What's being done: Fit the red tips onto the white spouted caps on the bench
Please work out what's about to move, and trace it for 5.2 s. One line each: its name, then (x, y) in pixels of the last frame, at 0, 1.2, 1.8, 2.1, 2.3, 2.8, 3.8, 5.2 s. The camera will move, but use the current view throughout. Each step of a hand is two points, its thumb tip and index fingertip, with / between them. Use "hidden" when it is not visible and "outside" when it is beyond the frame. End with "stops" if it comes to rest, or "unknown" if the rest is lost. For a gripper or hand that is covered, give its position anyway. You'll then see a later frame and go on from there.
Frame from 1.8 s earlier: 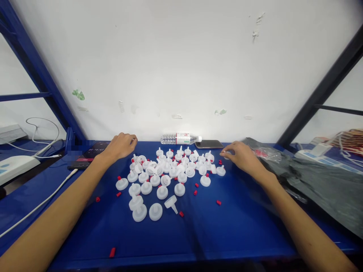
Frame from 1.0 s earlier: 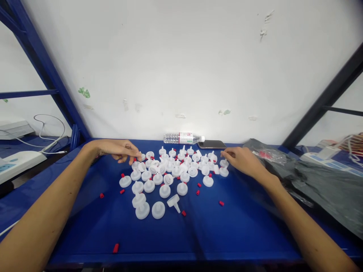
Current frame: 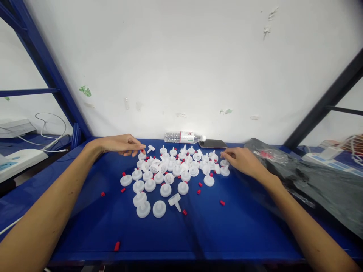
left hand: (147, 150)/(141, 157) (132, 176)/(132, 178) (132, 175)/(131, 177) (133, 177)/(131, 177) (132, 177)/(131, 177) (130, 176)/(131, 178) (143, 162)/(131, 165) (136, 158)/(132, 156)
right hand: (223, 153)/(222, 159) (223, 154)/(222, 159) (222, 154)/(222, 160) (223, 154)/(222, 160) (223, 154)/(222, 160) (222, 154)/(222, 160) (222, 155)/(222, 160) (95, 268)/(90, 234)

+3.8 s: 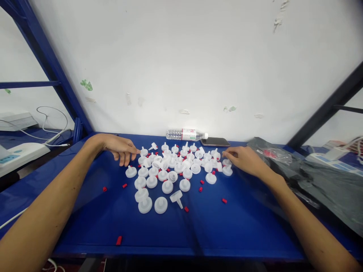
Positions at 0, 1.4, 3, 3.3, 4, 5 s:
small red tip: (104, 189) (104, 189) (104, 189) (109, 185) hidden (128, 177)
left hand: (144, 158)/(132, 161) (137, 154)/(133, 152) (137, 154)/(133, 153) unknown
right hand: (225, 153)/(224, 158) (97, 261)/(92, 228) outside/(78, 206) (33, 263)/(89, 191) (85, 224)/(111, 177) (231, 135)/(210, 143)

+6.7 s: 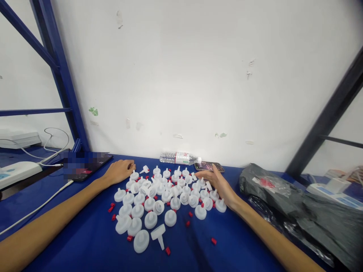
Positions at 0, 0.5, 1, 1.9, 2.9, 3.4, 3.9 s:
right hand: (213, 164)/(195, 175) (213, 163)/(201, 174) (202, 212)/(201, 205) (216, 172)/(223, 187) (213, 187)/(218, 188) stops

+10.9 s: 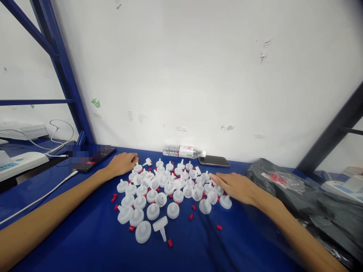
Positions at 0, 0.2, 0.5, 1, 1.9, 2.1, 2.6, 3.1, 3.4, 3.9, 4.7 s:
white spouted cap: (219, 189) (219, 189) (219, 189) (219, 189) (221, 189) (222, 189) (222, 189) (221, 188) (221, 187) (224, 159) (186, 197)
right hand: (211, 175)/(222, 189) (211, 177)/(224, 189) (212, 177)/(223, 188) (211, 181)/(219, 187) (213, 185)/(221, 187) (213, 184)/(221, 187) (214, 184)/(221, 187) (217, 190)/(220, 187) (217, 190)/(223, 188) (221, 162)/(221, 157) (183, 207)/(182, 192)

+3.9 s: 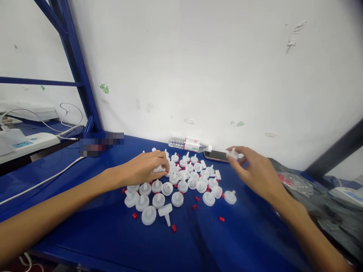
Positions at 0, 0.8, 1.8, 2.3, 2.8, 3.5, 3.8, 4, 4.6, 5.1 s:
white spouted cap: (233, 154) (192, 187) (193, 188) (180, 157) (137, 137) (132, 151) (135, 151) (136, 151) (143, 155) (161, 148)
left hand: (165, 172)/(167, 174) (177, 191)/(191, 192) (175, 185)/(187, 184) (167, 161)/(173, 155) (133, 136)/(133, 138) (136, 150)/(132, 146) (138, 151)/(135, 147) (139, 151)/(136, 147) (148, 151)/(144, 153) (161, 145)/(161, 147)
right hand: (229, 157)/(229, 152) (188, 196)/(188, 182) (189, 201)/(188, 179) (199, 184)/(195, 166) (198, 186)/(191, 174) (198, 187)/(190, 174) (198, 187)/(190, 175) (198, 187)/(189, 176) (198, 187)/(189, 180) (198, 185)/(191, 174)

